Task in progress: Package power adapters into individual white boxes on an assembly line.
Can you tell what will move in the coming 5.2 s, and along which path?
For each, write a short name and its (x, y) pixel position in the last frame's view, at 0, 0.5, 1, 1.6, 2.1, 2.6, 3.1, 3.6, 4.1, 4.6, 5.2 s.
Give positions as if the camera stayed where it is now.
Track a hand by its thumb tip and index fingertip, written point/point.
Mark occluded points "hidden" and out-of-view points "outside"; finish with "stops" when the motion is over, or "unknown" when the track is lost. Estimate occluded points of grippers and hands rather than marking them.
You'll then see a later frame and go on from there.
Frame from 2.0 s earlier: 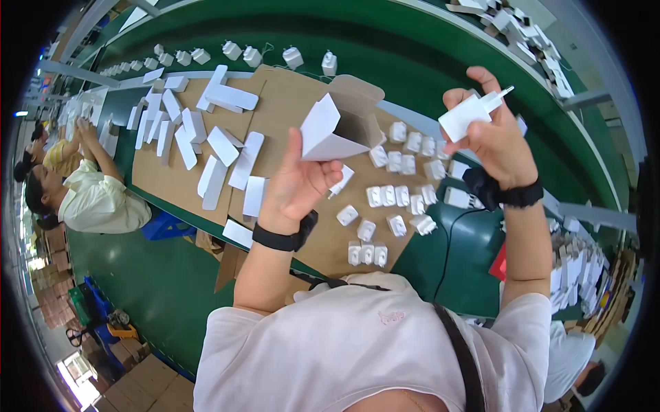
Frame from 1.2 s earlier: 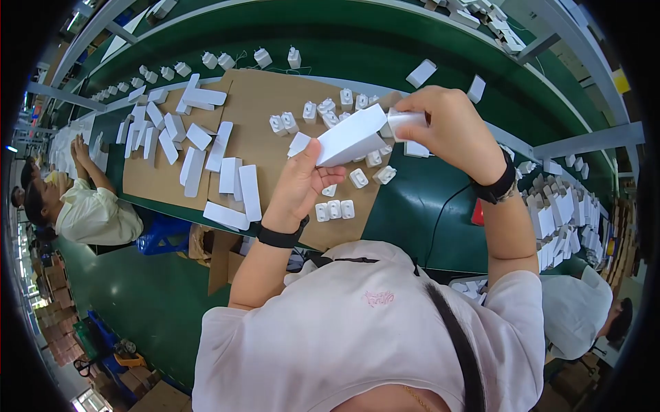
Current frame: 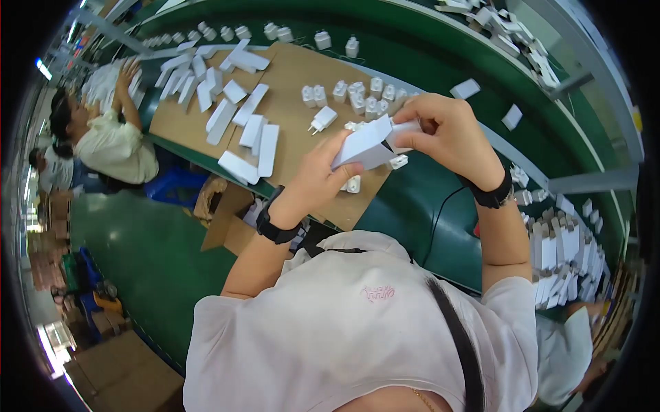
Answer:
white carton box: (366, 144) (362, 114) (462, 89) (457, 79) (447, 63) stops
white carton box: (268, 149) (268, 149) (268, 149) (266, 142) (297, 83) (313, 136) (343, 121) (344, 113) (336, 109) (336, 103) (335, 83)
white power adapter: (352, 46) (352, 46) (352, 46) (383, 41) (413, 38) (325, 121) (369, 77) (373, 85) (365, 76) (367, 90) hidden
left hand: (363, 170)/(358, 136) (347, 135)/(345, 110) (260, 125)/(257, 113) (291, 140)/(284, 133) (263, 94)/(287, 87) (312, 149)/(316, 123) (340, 138)/(330, 112) (350, 134)/(328, 107) (345, 135)/(332, 109) (344, 135)/(336, 107) (348, 123)/(341, 101)
right hand: (404, 142)/(405, 122) (366, 112)/(367, 74) (453, 67)/(457, 57) (391, 47)/(397, 43) (435, 42)/(408, 37) (330, 115)/(340, 101) (372, 92)/(399, 76) (373, 97)/(390, 84) (372, 83)/(386, 73) (368, 101)/(381, 92) (364, 90)/(367, 77)

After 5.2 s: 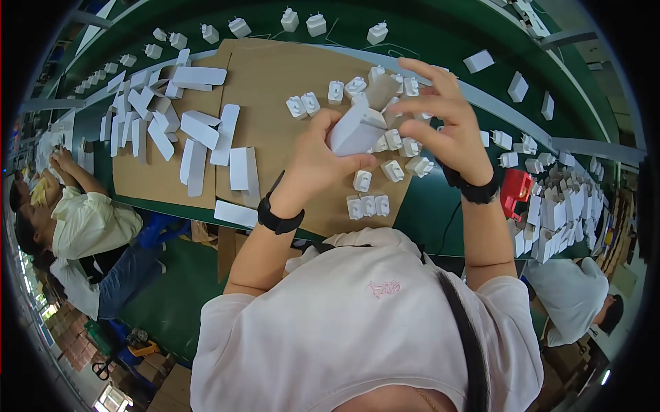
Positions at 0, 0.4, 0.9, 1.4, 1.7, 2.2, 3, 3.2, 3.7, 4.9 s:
white carton box: (359, 128) (392, 16) (439, 43) stops
white carton box: (243, 170) (243, 170) (251, 155) (288, 101) (334, 107) (340, 114) (364, 104) (355, 103) (357, 107) (454, 43)
white power adapter: (377, 33) (377, 33) (386, 40) (386, 36) (395, 71) (376, 83) (378, 88) (367, 75) (372, 90) hidden
white carton box: (225, 134) (225, 134) (225, 134) (225, 134) (225, 134) (225, 134) (225, 134) (225, 134) (225, 134) (229, 116)
white power adapter: (316, 25) (316, 25) (316, 25) (316, 25) (316, 25) (316, 25) (316, 25) (316, 25) (316, 25) (397, 41)
left hand: (374, 161)/(349, 124) (305, 134)/(270, 108) (261, 154)/(239, 137) (247, 104)/(279, 95) (293, 107)/(322, 105) (297, 113)/(325, 110) (354, 139)/(320, 96) (339, 138)/(324, 100) (347, 133)/(331, 96) (234, 125)/(219, 115)
right hand: (398, 126)/(398, 104) (418, 41)/(433, 9) (396, 37)/(389, 30) (404, 36)/(397, 9) (389, 91)/(424, 52) (379, 92)/(400, 71) (395, 89)/(405, 79) (384, 86)/(394, 68) (385, 104)/(392, 69) (407, 46)/(398, 33)

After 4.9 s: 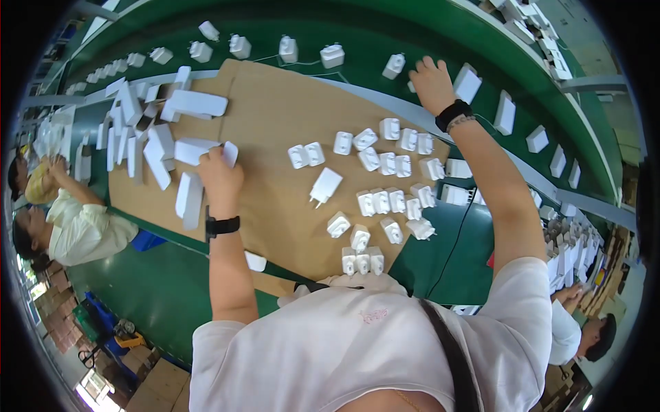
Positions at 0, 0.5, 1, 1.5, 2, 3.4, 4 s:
white carton box: (228, 154) (267, 180) (334, 205) (363, 189) (478, 90) (555, 245) (555, 245)
white power adapter: (415, 84) (456, 108) (371, 215) (359, 208) hidden hidden hidden
white carton box: (255, 262) (255, 262) (255, 262) (255, 262) (255, 262) (354, 242) (367, 225)
white power adapter: (393, 66) (393, 66) (393, 66) (393, 66) (393, 66) (406, 259) (400, 249)
left hand: (233, 162)/(219, 150) (280, 190)/(253, 166) (352, 220)/(316, 186) (375, 214)/(349, 173) (230, 242)/(232, 211) (347, 289)/(377, 253) (366, 286)/(399, 249)
right hand: (424, 89)/(417, 74) (456, 110)/(467, 81) (384, 215)/(413, 185) (391, 206)/(402, 169) (483, 86)/(492, 77) (413, 295)/(429, 272) (423, 284)/(430, 274)

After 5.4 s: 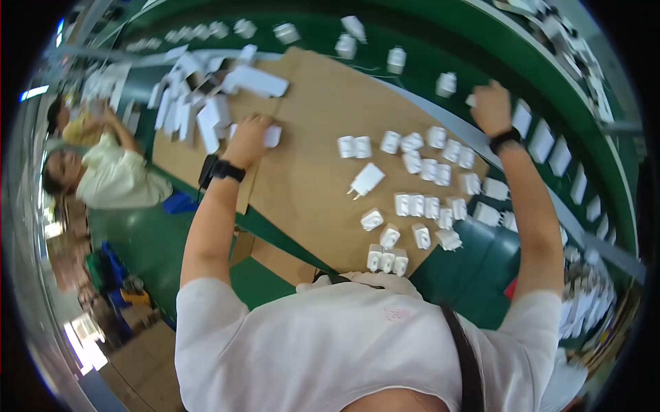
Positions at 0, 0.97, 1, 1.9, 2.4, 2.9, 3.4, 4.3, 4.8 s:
white carton box: (263, 135) (429, 278) (431, 280) (451, 267) (451, 266) (459, 269) (529, 135) (552, 166) (552, 166)
white power adapter: (473, 100) (477, 238) (476, 241) (481, 227) (482, 237) (454, 225) hidden hidden hidden
white carton box: (239, 171) (239, 171) (239, 171) (239, 171) (239, 171) (239, 171) (250, 180) (443, 247) (452, 277)
white power adapter: (445, 84) (445, 84) (445, 84) (445, 84) (445, 84) (445, 84) (445, 84) (532, 270) (512, 313)
left hand: (265, 138)/(269, 119) (429, 288)/(428, 249) (431, 291)/(431, 252) (446, 277)/(450, 237) (440, 273)/(445, 235) (446, 273)/(451, 231) (249, 195)/(255, 171) (464, 257)/(465, 233) (446, 302)/(456, 269)
right hand: (481, 105)/(480, 99) (483, 302)/(513, 276) (475, 303)/(507, 283) (483, 270)/(506, 251) (482, 274)/(501, 258) (469, 267)/(486, 250) (532, 127)/(541, 125) (555, 270)/(551, 239) (522, 321)/(525, 300)

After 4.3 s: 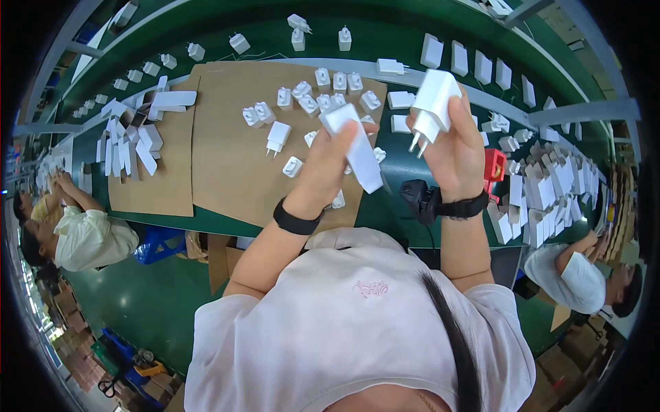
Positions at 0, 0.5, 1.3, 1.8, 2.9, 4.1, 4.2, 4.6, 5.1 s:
white carton box: (354, 147) (370, 163) (377, 163) (380, 122) (462, 66) stops
white power adapter: (433, 104) (455, 168) (435, 170) hidden hidden hidden hidden hidden hidden
white carton box: (174, 99) (174, 99) (174, 99) (174, 99) (180, 93) (363, 83) (360, 82) (357, 83) (439, 125)
white power adapter: (344, 39) (344, 39) (344, 39) (344, 39) (402, 42) (369, 74) (363, 74) (345, 91) hidden
left hand: (352, 123)/(361, 120) (367, 181)/(368, 153) (363, 172)/(392, 179) (344, 135)/(373, 146) (176, 91)/(180, 80) (380, 103)/(360, 73) (380, 98)/(360, 69) (377, 89)/(361, 60) (351, 94)/(330, 68)
right hand: (462, 94)/(443, 78) (480, 181)/(472, 162) (436, 197)/(446, 179) (395, 136)/(418, 77) (400, 40)/(405, 35) (381, 68)/(380, 58) (390, 69)/(385, 61) (378, 92)/(396, 45) (438, 147)/(457, 126)

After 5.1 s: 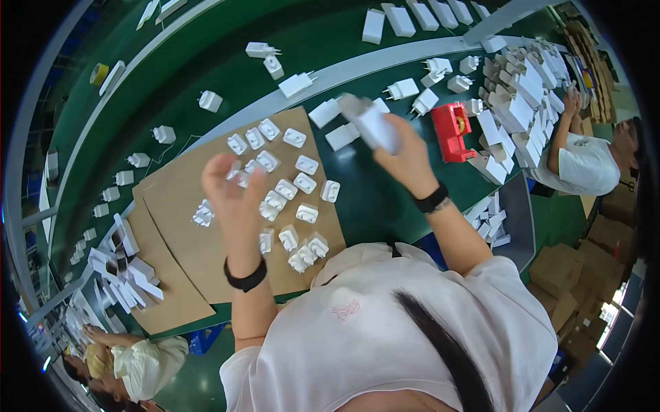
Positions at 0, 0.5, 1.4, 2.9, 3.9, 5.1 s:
white carton box: (371, 124) (402, 153) stops
white carton box: hidden hidden (145, 280) (261, 177) hidden hidden
white power adapter: (273, 67) (273, 67) (346, 9) (268, 161) hidden hidden
white carton box: hidden hidden hidden (136, 315) (145, 292) (378, 326)
white power adapter: (260, 49) (260, 49) (260, 49) (260, 49) (318, 36) (361, 216)
left hand: (260, 171)/(226, 155) (159, 250)/(138, 245) (145, 261)/(138, 274) (279, 205)/(253, 175) (160, 292)/(162, 296) (343, 260)/(308, 223)
right hand: (382, 148)/(390, 113) (348, 92)/(352, 70) (355, 3)/outside (277, 186)/(251, 133) (314, 48)/(307, 30) (374, 262)/(372, 231)

